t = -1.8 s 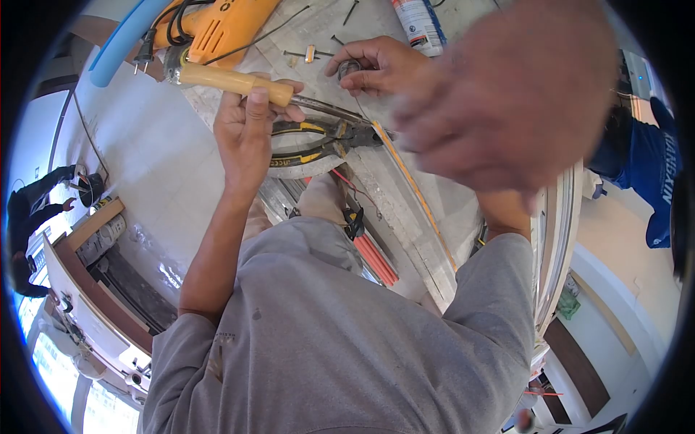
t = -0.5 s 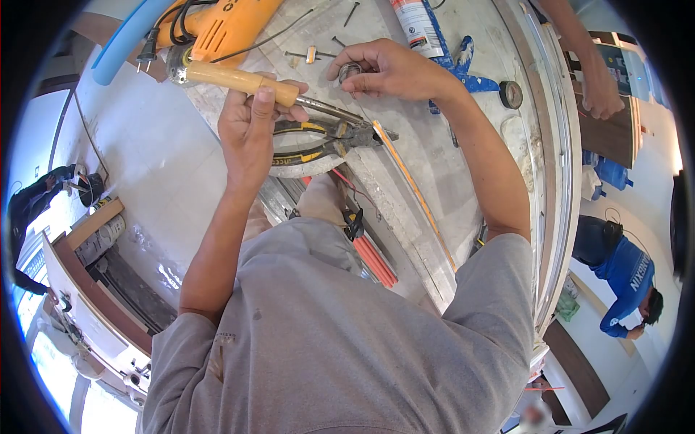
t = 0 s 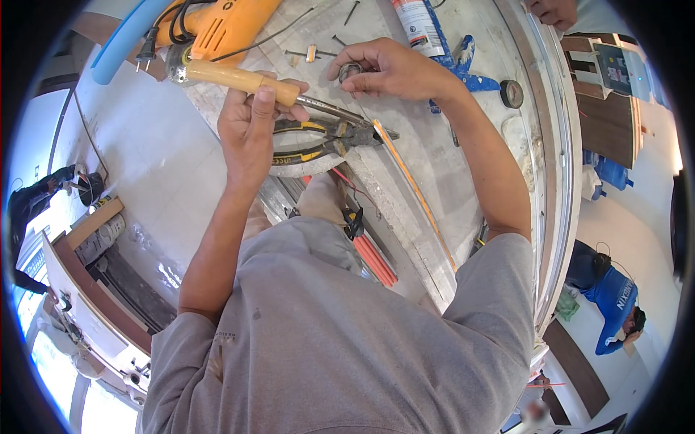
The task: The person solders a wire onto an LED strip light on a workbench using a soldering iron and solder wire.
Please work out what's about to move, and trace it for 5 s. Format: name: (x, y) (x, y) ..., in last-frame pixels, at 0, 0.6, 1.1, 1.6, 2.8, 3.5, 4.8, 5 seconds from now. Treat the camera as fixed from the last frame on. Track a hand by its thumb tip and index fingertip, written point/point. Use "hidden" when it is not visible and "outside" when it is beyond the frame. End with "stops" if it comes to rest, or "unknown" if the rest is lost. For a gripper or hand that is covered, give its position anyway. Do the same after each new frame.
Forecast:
wooden-handled soldering iron: hidden hidden (279, 92) (279, 92) outside (274, 21) outside outside
small coil of solder wire: (350, 74) (350, 73) (350, 73) (351, 67) (560, 246) (436, 153) stops
right hand: (343, 88)/(331, 80) (344, 89)/(331, 80) (343, 89)/(331, 81) (342, 80)/(331, 74) (563, 258)/(586, 257) (481, 162)/(494, 160) outside outside

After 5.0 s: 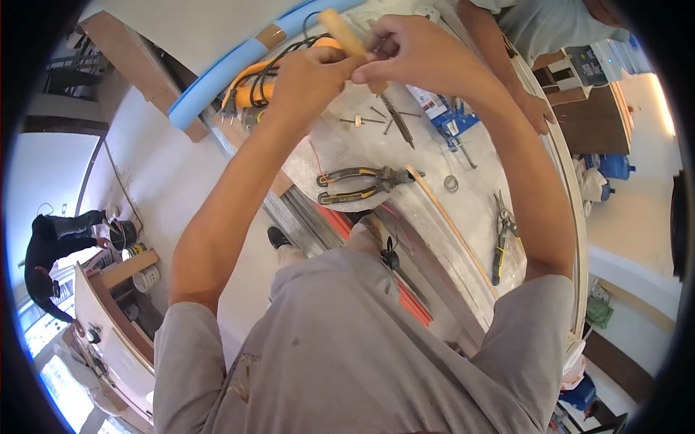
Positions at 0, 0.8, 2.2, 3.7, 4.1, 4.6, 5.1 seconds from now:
wooden-handled soldering iron: (367, 72) (444, 110) (451, 84) (455, 86) (461, 93) (466, 99) (448, 89)
left hand: (363, 56)/(357, 70) (314, 172)/(326, 166) (313, 115)/(314, 111) (338, 131)/(337, 136) (337, 130)/(336, 134) (336, 130)/(335, 133) (327, 135)/(328, 136)
right hand: (366, 74)/(376, 51) (454, 79)/(441, 89) (464, 76)/(447, 87) (465, 78)/(448, 93) (472, 84)/(454, 100) (485, 97)/(468, 109) (465, 81)/(449, 91)

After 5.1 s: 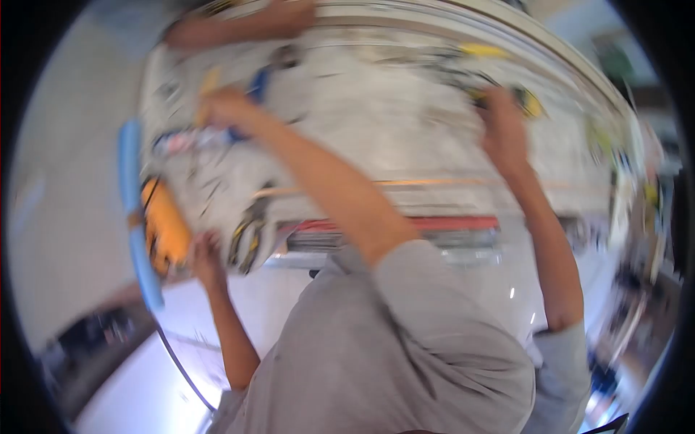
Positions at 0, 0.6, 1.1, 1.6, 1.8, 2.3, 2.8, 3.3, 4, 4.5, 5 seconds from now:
thin red wire: hidden (221, 262) (224, 261) (220, 283) (274, 260) (411, 200) (489, 166) (488, 170) (501, 174) (500, 169) (500, 166)
left hand: (199, 238)/(205, 233) (207, 262)/(214, 257) (209, 260)/(214, 257) (198, 277)/(205, 271) (511, 282)/(519, 269) (494, 178)/(506, 170) (483, 193)/(487, 175) (482, 188)/(484, 179) (491, 190)/(496, 181) stops
right hand: (201, 97)/(208, 114) (194, 97)/(202, 114) (194, 97)/(202, 115) (199, 97)/(205, 114) (208, 92)/(212, 111) (228, 84)/(229, 103) (240, 81)/(238, 98) (239, 86)/(237, 101) (244, 82)/(241, 95) stops

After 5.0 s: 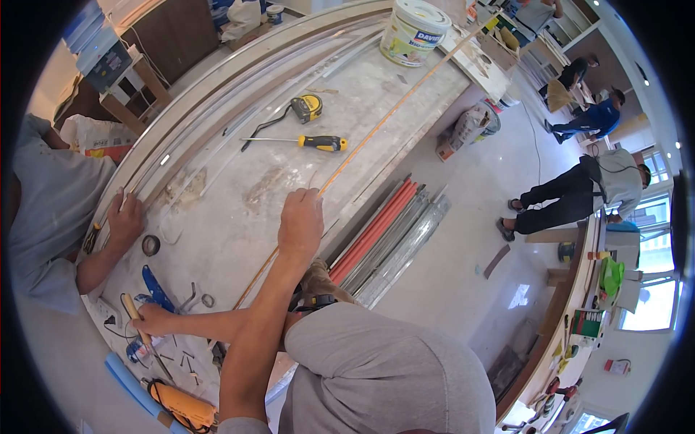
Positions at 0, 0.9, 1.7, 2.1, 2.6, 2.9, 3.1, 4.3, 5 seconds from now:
thin red wire: (308, 184) hidden hidden hidden hidden hidden (261, 303) (264, 424) (261, 424)
left hand: (320, 201)/(318, 194) (319, 215)/(320, 208) (314, 213)/(316, 208) (315, 213)/(317, 209) (316, 212)/(316, 207) (316, 210)/(311, 200) (283, 332)/(267, 312) (263, 430)/(262, 423) (258, 428)/(258, 423)
right hand: (142, 291)/(145, 297) (130, 323)/(145, 332) stops

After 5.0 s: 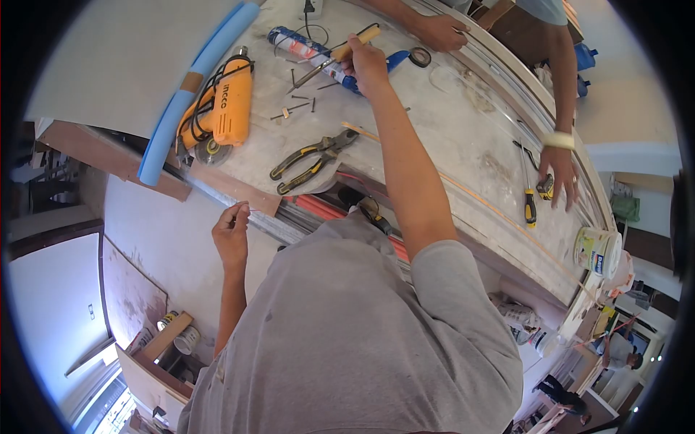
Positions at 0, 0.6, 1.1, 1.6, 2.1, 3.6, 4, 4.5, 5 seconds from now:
wooden-handled soldering iron: (338, 54) (339, 57) (341, 57) (345, 56) (346, 55) (347, 60) stops
thin red wire: (249, 208) (263, 186) (293, 140) (344, 133) (350, 126) (327, 119) stops
left hand: (245, 206)/(246, 204) (249, 184)/(249, 182) (276, 136)/(279, 137) (328, 132)/(328, 131) (337, 123)/(338, 126) (309, 117)/(312, 122) stops

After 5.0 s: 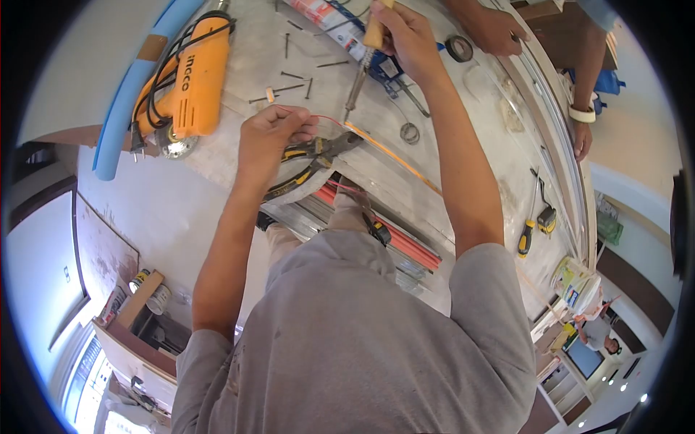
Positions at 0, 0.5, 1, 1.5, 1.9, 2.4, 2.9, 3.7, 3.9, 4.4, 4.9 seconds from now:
wooden-handled soldering iron: (371, 46) (369, 43) (348, 6) (369, 11) (365, 9) (371, 19) (367, 15) (358, 17) (374, 18) stops
thin red wire: (325, 117) (325, 123) hidden hidden hidden hidden hidden hidden (261, 98) (258, 106) (256, 103)
left hand: (301, 111)/(305, 115) (300, 110)/(301, 107) (248, 114)/(253, 105) (257, 107)/(261, 103) (244, 103)/(248, 99) (249, 108)/(255, 106) (243, 107)/(252, 103) (251, 108)/(262, 104) (247, 106)/(257, 103) (238, 108)/(250, 105) (240, 107)/(250, 105)
right hand: (377, 7)/(370, 22) (383, 3)/(377, 24) (342, 17)/(343, 10) (378, 1)/(364, 13) outside/(361, 11) (391, 4)/(372, 16) outside/(368, 12) outside/(359, 10) (392, 5)/(376, 19) stops

